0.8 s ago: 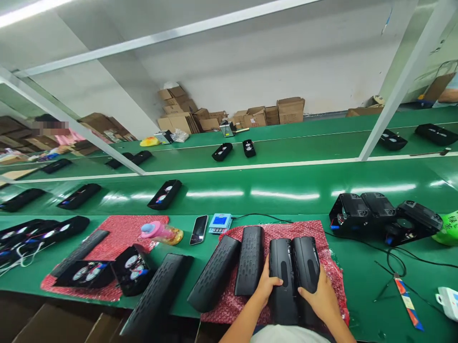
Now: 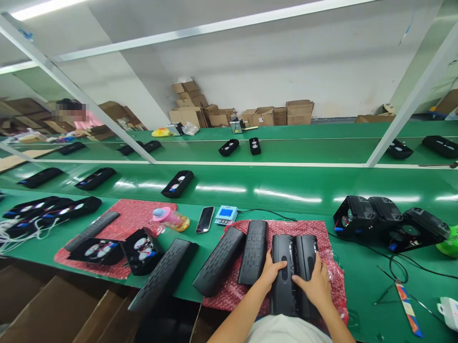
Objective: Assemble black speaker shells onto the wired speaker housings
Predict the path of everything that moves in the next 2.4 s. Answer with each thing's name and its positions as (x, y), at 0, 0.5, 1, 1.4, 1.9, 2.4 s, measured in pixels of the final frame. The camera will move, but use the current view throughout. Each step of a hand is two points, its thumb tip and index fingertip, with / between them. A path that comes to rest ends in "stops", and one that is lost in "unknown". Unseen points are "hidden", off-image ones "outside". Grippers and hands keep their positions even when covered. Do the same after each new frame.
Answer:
black speaker shell: (308, 273) (327, 276) (332, 278) stops
black speaker shell: (253, 252) (253, 252) (253, 252) (253, 252) (256, 277) (255, 279)
left hand: (286, 261)/(272, 247) (284, 261)/(272, 248) (285, 256)/(276, 246) (262, 260)/(255, 232) (256, 283)/(247, 251) (257, 264)/(248, 253)
right hand: (300, 272)/(317, 253) (339, 279)/(337, 259) (284, 279)/(298, 255) (283, 281)/(298, 256) (277, 282)/(294, 257) (281, 260)/(289, 257)

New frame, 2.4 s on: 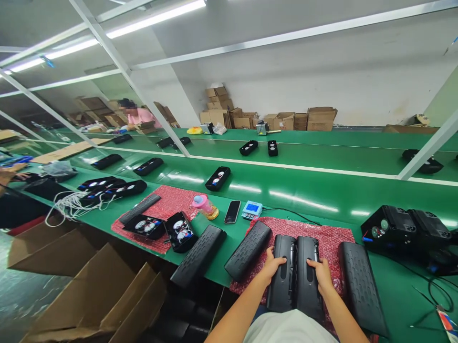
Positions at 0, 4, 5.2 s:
left hand: (285, 258)/(275, 248) (284, 273)/(276, 245) unknown
right hand: (308, 259)/(314, 258) (328, 258)/(332, 255) unknown

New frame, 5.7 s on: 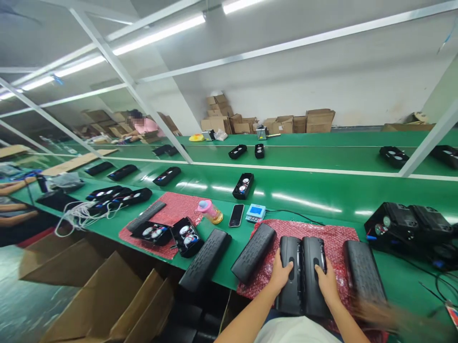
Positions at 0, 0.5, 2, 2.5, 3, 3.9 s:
black speaker shell: (316, 276) (318, 268) (321, 188) stops
black speaker shell: hidden (290, 271) (291, 186) stops
black speaker shell: (254, 252) (254, 252) hidden (253, 248) (264, 263) (253, 283)

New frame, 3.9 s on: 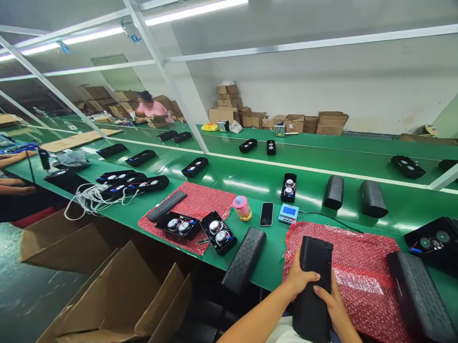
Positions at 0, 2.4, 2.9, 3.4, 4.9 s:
black speaker shell: (313, 288) hidden hidden (335, 267) (326, 263)
left hand: (318, 280)/(302, 245) (250, 262)/(241, 233) (246, 266)/(243, 233) (247, 264)/(243, 232) (247, 261)/(244, 232)

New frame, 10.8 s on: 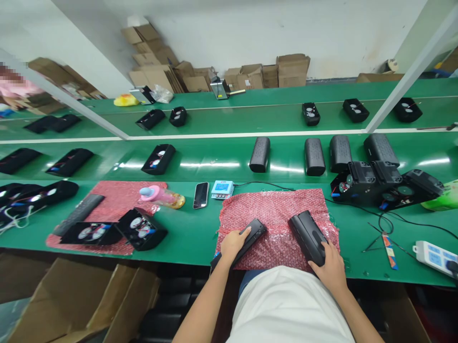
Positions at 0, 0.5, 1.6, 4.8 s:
left hand: (249, 227)/(243, 237) (249, 227)/(244, 237) (236, 246)/(239, 239) unknown

